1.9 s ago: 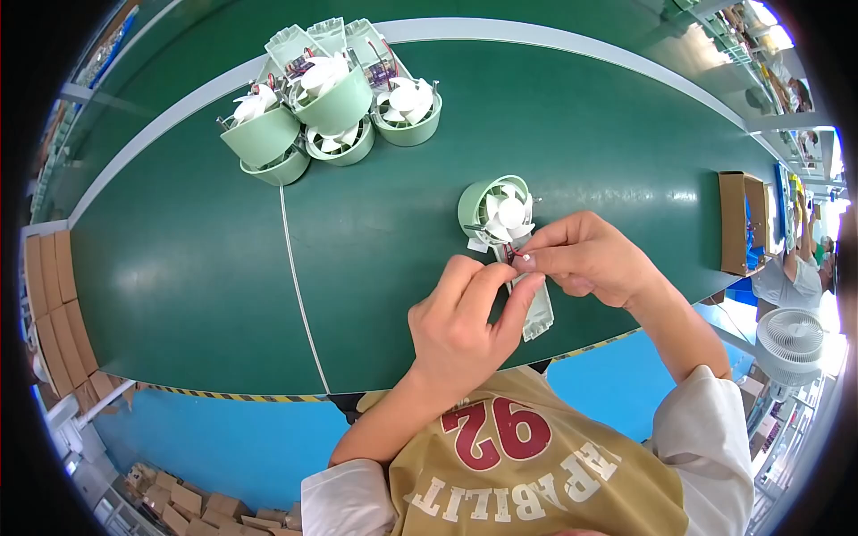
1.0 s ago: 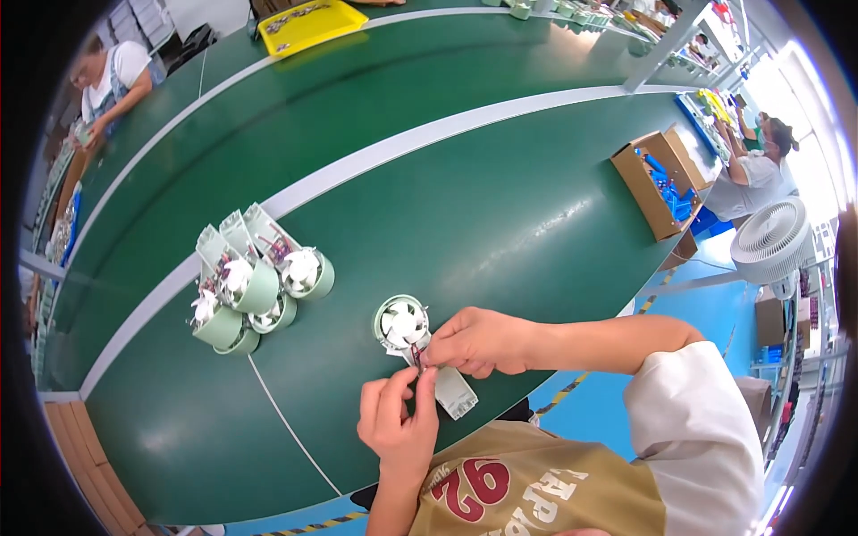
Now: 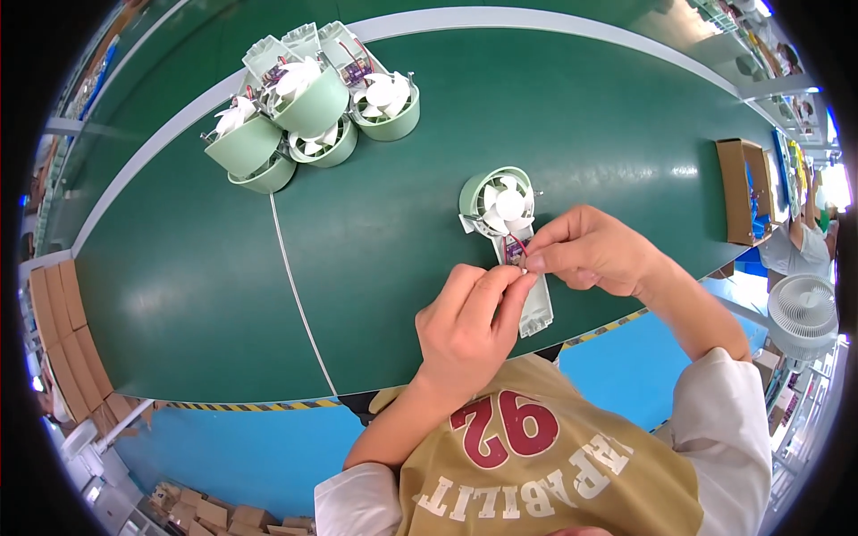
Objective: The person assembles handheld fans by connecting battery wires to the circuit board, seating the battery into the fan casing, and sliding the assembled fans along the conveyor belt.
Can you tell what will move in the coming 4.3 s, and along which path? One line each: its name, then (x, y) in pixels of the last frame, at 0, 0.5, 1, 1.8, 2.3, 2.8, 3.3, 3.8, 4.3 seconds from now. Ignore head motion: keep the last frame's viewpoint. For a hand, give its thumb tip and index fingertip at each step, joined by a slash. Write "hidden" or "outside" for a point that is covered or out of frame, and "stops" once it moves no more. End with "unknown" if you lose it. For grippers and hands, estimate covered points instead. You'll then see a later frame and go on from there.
left hand: (523, 276)/(512, 274) (536, 287)/(494, 253) (523, 276)/(503, 263) (526, 272)/(504, 285) (527, 271)/(506, 282) (524, 274)/(506, 284) (503, 294)/(476, 273) (515, 298)/(506, 286) (516, 297)/(505, 290)
right hand: (531, 264)/(523, 268) (535, 257)/(527, 257) (546, 253)/(544, 243) (556, 254)/(546, 244) (557, 251)/(546, 242) (557, 262)/(538, 249) (556, 262)/(549, 251) (524, 275)/(512, 293) (524, 279)/(514, 290)

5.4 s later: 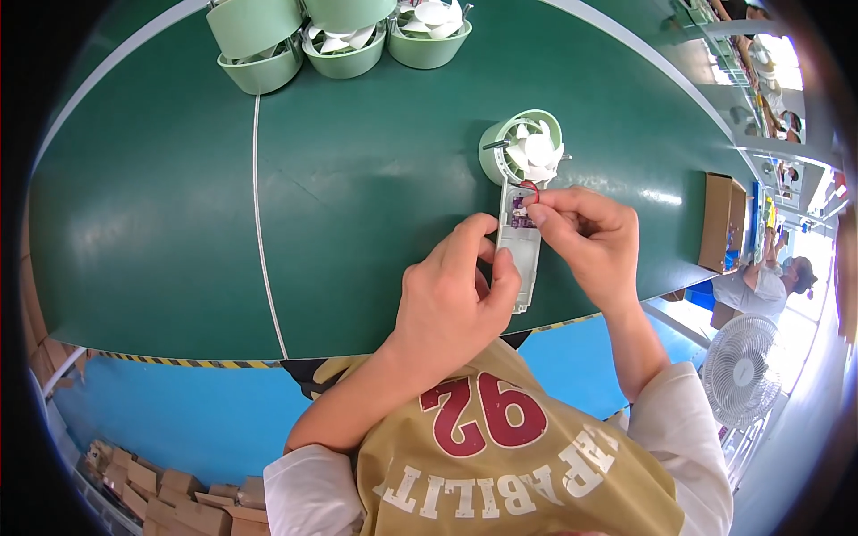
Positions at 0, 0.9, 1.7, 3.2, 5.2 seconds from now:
mint green handheld fan: (520, 201) (522, 196) (524, 195) (531, 195) (540, 207)
left hand: (503, 256)/(493, 227) (524, 234)/(514, 226) (522, 234)/(519, 223) (521, 237)/(511, 234) unknown
right hand: (535, 213)/(529, 202) (542, 215)/(530, 222) (541, 211)/(530, 211) (541, 212)/(543, 200) (593, 249)/(595, 240)

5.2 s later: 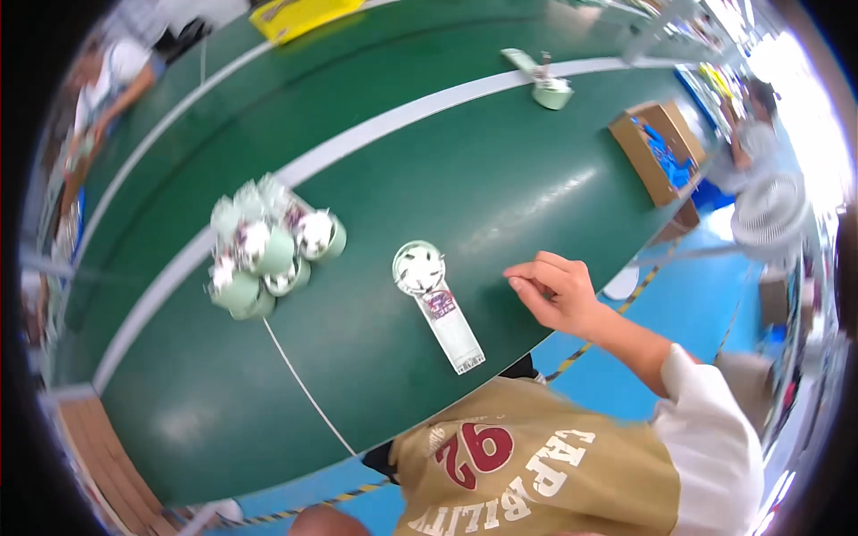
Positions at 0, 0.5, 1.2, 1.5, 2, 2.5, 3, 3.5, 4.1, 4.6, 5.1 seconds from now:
blue battery with wires: hidden hidden hidden hidden hidden hidden hidden (638, 185) (537, 330) (529, 315) (522, 302)
cardboard box of batteries: (660, 151) (660, 151) (660, 151) (670, 145) (640, 152) (627, 153) stops
left hand: (227, 482)/(227, 510) (157, 498)/(166, 531) outside/(208, 533) outside (307, 533)/(255, 487) (298, 456)/(232, 420) (376, 241)/(348, 183) (468, 319)/(426, 244) (526, 338)/(500, 288) (486, 332)/(479, 313) (484, 327)/(476, 310)
right hand: (523, 281)/(517, 276) (551, 284)/(551, 284) (592, 222)/(593, 208) (652, 161)/(663, 147) (632, 187)/(640, 180) (604, 182)/(618, 166) (620, 201)/(616, 174) (627, 184)/(624, 172) (533, 315)/(506, 247) (510, 330)/(478, 281) (499, 317)/(496, 322)

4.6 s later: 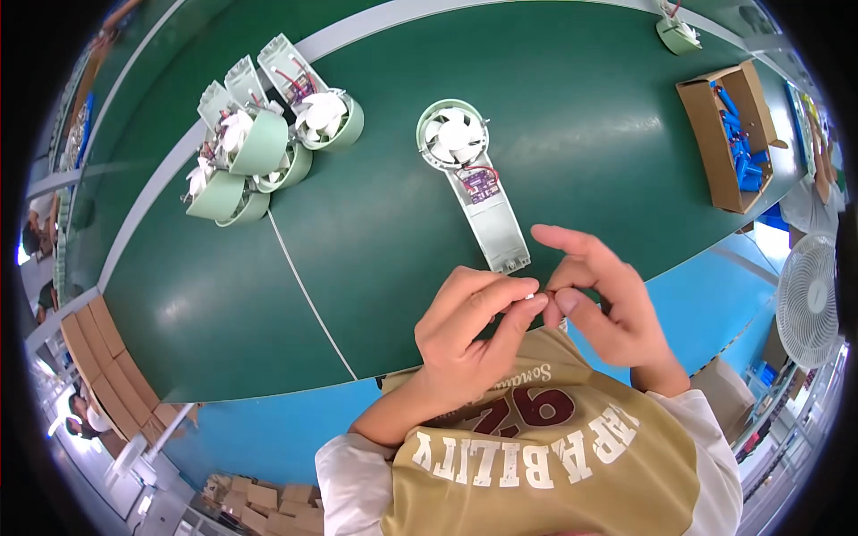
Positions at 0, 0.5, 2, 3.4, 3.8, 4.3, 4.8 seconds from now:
blue battery with wires: (588, 301) (582, 277) (611, 264) (597, 256) (603, 299) (569, 318) (550, 268)
left hand: (530, 299)/(530, 279) (529, 291)/(528, 275) (606, 182)/(592, 127) (567, 132)/(579, 131) (516, 248)/(517, 213) (508, 286)/(513, 271) (492, 268)/(489, 264)
right hand: (559, 305)/(538, 234) (550, 284)/(543, 287) (647, 177)/(590, 136) (656, 184)/(560, 144) (664, 203)/(516, 221) (596, 281)/(481, 279) (512, 264)/(507, 259)

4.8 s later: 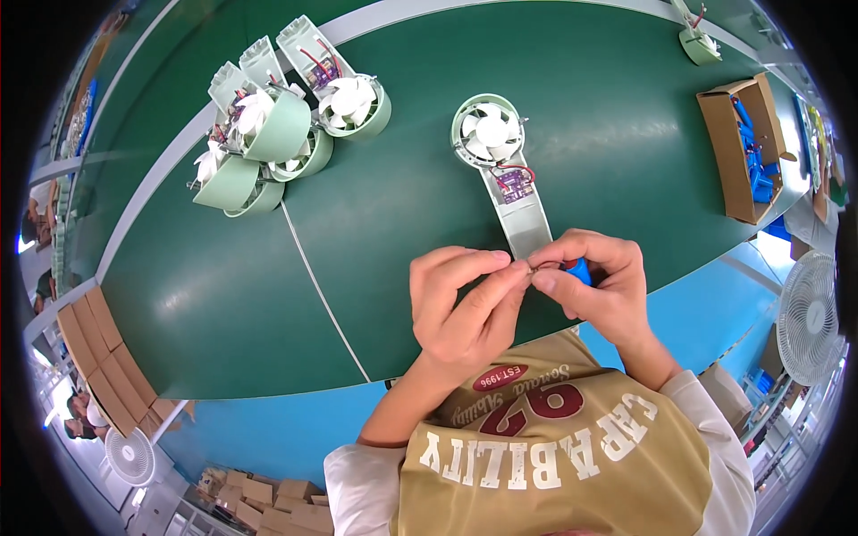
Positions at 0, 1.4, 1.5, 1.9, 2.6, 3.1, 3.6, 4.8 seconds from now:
mint green handheld fan: (507, 180) (509, 176) (509, 177) (503, 176) (509, 188) (519, 189) (529, 186) outside
blue battery with wires: (579, 273) (580, 201) (571, 208) (589, 216) (541, 230) (543, 227) (548, 234) outside
left hand: (519, 271)/(520, 267) (526, 214)/(517, 227) (524, 215)/(515, 228) (519, 216)/(520, 222) (521, 235)/(524, 223) (526, 236)/(529, 227) (532, 229)/(532, 229) unknown
right hand: (541, 268)/(535, 262) (552, 193)/(542, 186) (551, 198)/(538, 188) (564, 221)/(543, 189) (546, 248)/(547, 222) (547, 243)/(545, 210) (555, 244)/(552, 211) outside

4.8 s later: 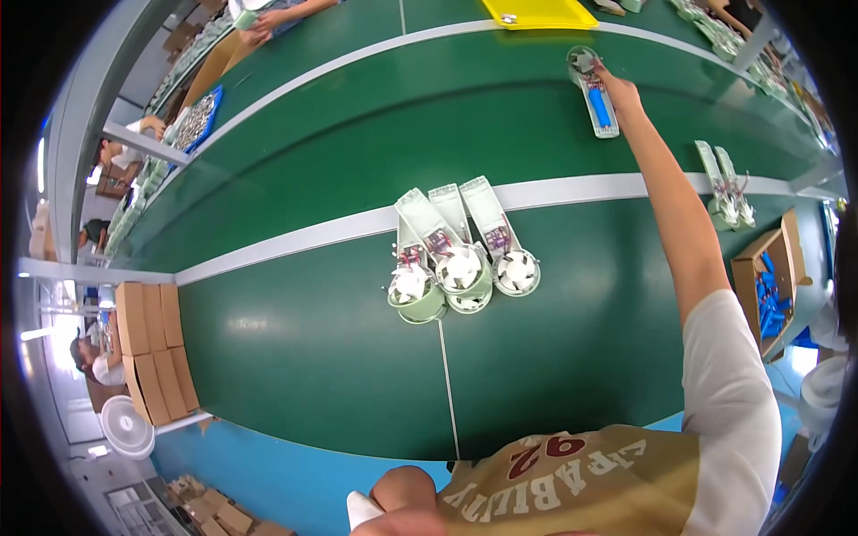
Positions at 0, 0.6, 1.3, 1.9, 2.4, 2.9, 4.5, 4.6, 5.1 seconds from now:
mint green handheld fan: (594, 91) (538, 75) (538, 75) (538, 75) (510, 76) (477, 152) stops
mint green handheld fan: (501, 241) (493, 243) (528, 255) (531, 260) (531, 260) (531, 260) (595, 332) stops
blue battery with wires: (599, 107) (571, 102) (550, 94) (527, 95) (514, 89) (475, 149) stops
left hand: outside (533, 305)/(518, 280) (547, 318)/(532, 302) (509, 96)/(503, 100) (503, 97)/(498, 101) (528, 217)/(514, 201) (596, 348)/(595, 343) stops
right hand: (590, 64)/(590, 79) (543, 96)/(543, 87) (562, 105)/(563, 97) (529, 105)/(548, 108) (508, 101)/(527, 111) (511, 184)/(513, 171) (606, 337)/(598, 351) (605, 337)/(597, 351) (604, 338)/(595, 339)

